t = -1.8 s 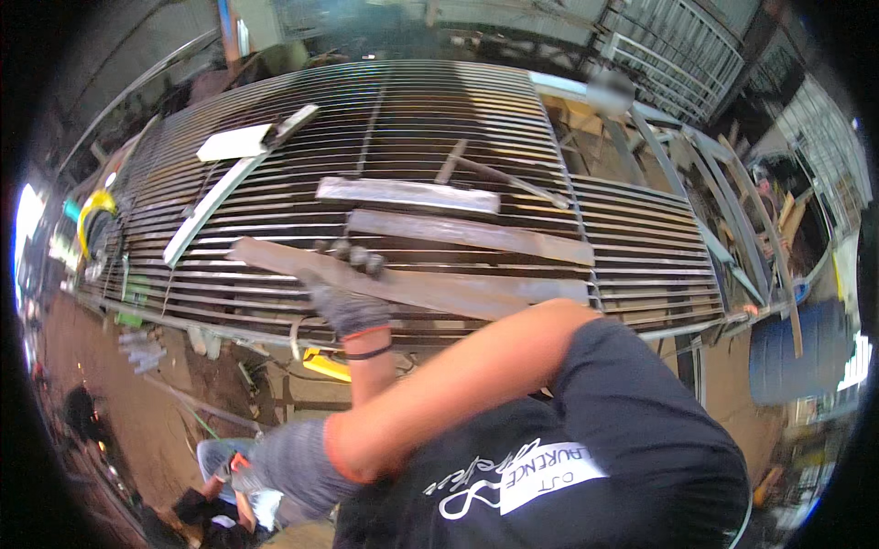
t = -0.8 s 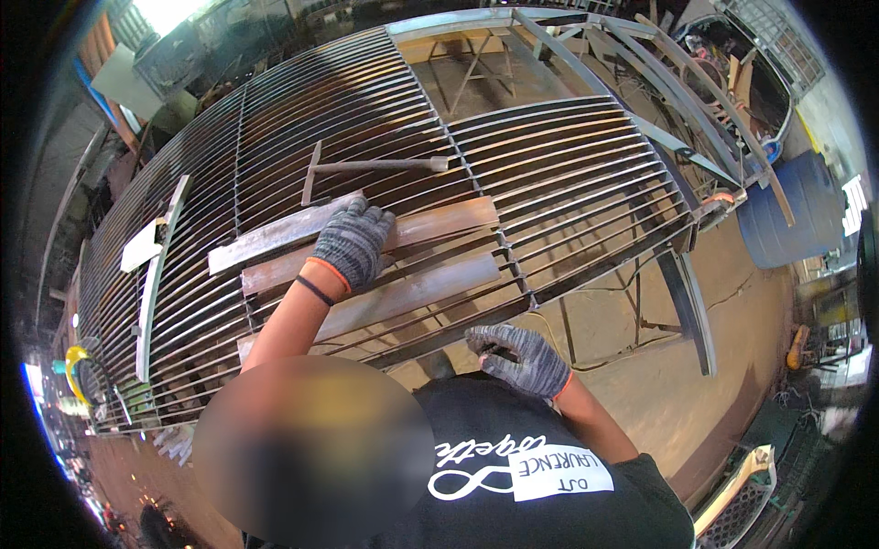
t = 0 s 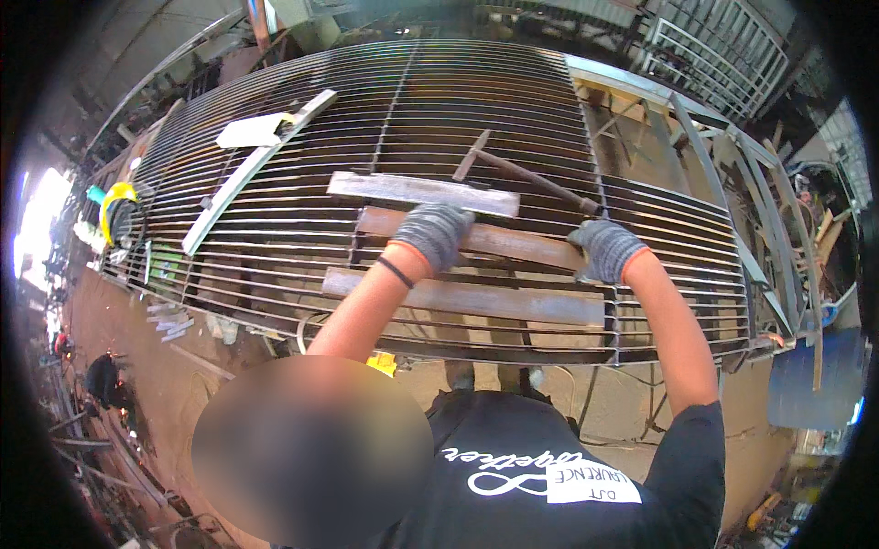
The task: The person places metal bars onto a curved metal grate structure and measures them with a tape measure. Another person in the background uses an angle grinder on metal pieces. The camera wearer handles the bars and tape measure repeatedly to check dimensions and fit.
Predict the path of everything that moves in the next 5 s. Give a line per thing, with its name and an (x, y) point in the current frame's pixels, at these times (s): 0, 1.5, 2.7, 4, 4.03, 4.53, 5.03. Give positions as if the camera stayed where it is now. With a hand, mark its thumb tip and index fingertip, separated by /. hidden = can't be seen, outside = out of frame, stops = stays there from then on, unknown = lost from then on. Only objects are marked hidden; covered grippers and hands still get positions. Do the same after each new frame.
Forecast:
left hand: (457, 241)/(462, 226) (443, 258)/(443, 225) (451, 312)/(438, 273) (509, 395)/(505, 378) (507, 393)/(504, 378) (438, 401)/(436, 389) (475, 509)/(481, 514)
right hand: (579, 273)/(577, 247) (574, 268)/(565, 240) (496, 325)/(515, 279) (499, 388)/(475, 334) (497, 388)/(476, 334) (475, 360)/(468, 338) (485, 294)/(476, 290)

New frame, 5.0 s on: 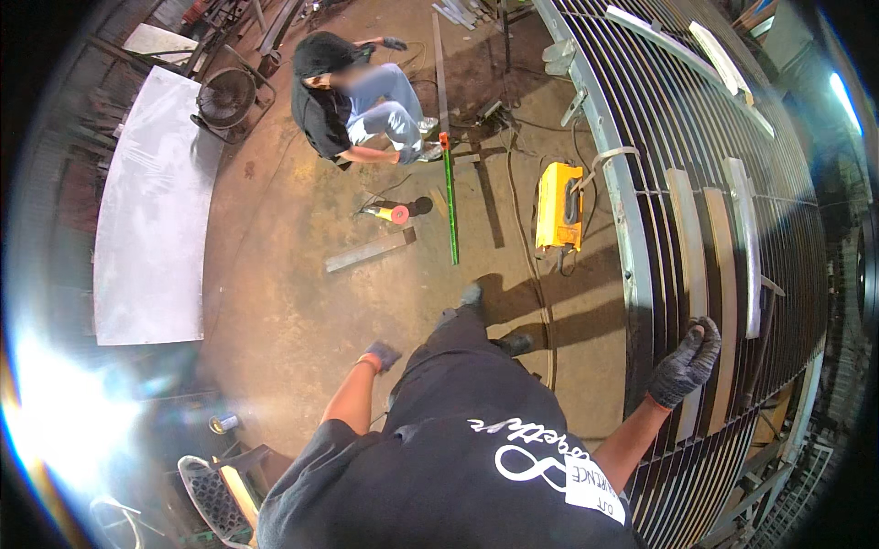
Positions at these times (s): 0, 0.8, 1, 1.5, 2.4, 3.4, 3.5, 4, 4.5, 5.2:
left hand: (401, 354)/(394, 359) (350, 320)/(353, 326) (351, 330)/(353, 339) (360, 297)/(361, 302) (369, 309)/(369, 315) (364, 327)/(364, 332) (363, 327)/(363, 333) (364, 324)/(362, 329) (366, 319)/(362, 328) (362, 310)/(356, 326)
right hand: (700, 331)/(700, 321) (701, 309)/(727, 325) stops

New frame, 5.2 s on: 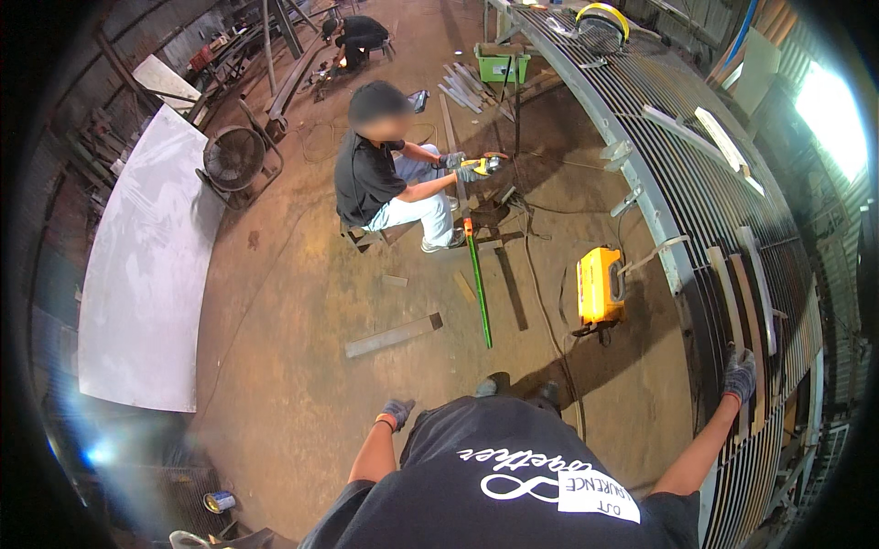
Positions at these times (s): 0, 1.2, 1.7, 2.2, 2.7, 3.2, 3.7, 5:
left hand: (416, 400)/(408, 417) (408, 412)/(405, 412) (422, 414)/(401, 400) (423, 412)/(408, 406) (420, 407)/(419, 414) stops

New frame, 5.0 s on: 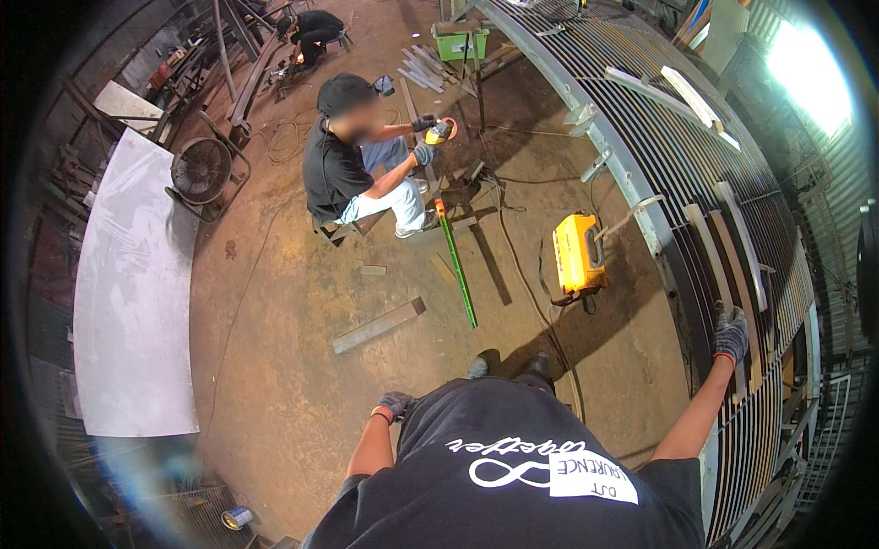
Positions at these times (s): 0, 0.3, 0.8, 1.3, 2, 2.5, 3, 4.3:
grey flat metal bar: (725, 294) (725, 294) (725, 294) (725, 294) (725, 294) (725, 294) (725, 294) (719, 316)
left hand: (413, 402)/(411, 406) (414, 403)/(412, 407) (416, 398)/(415, 403) (413, 399)/(412, 404) (635, 407)/(665, 384) (504, 190)/(533, 154) (455, 328)/(450, 324) (710, 307)/(714, 301)
right hand: (720, 305)/(738, 308) (720, 304)/(738, 309) (722, 308)/(738, 310) (720, 309)/(737, 313) (713, 308)/(729, 317) (710, 307)/(725, 314) (709, 304)/(723, 314) (720, 404)/(737, 398)

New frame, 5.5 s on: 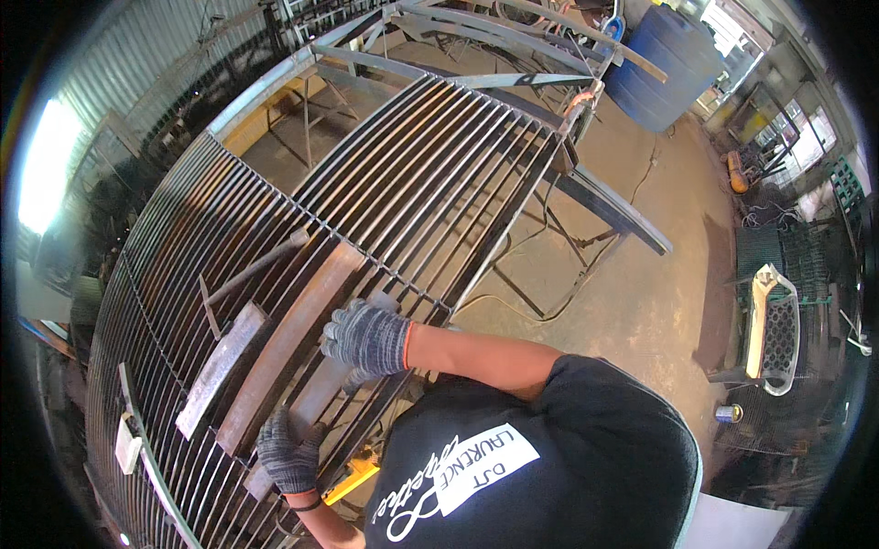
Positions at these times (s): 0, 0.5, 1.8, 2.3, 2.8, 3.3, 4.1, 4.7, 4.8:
right hand: (354, 385)/(331, 345) (353, 385)/(330, 343) (481, 242)/(484, 242) (482, 249)/(477, 243) (464, 261)/(464, 240) (456, 239)/(434, 189) (431, 214)/(407, 171) (464, 221)/(446, 180) (464, 223)/(446, 184)

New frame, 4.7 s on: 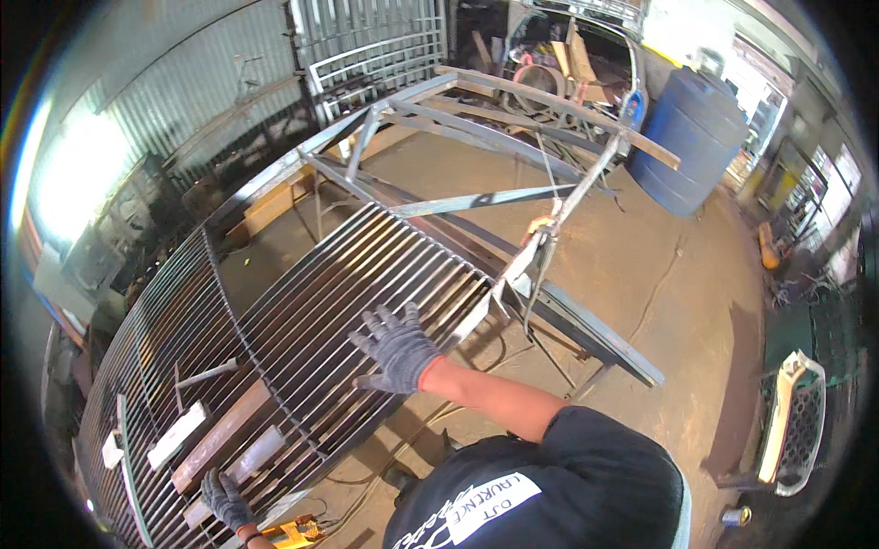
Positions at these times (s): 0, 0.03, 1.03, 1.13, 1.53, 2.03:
right hand: (354, 382)/(351, 336) (355, 383)/(353, 338) (357, 379)/(355, 335) (356, 381)/(353, 336) (370, 374)/(363, 331) (379, 358)/(368, 317)

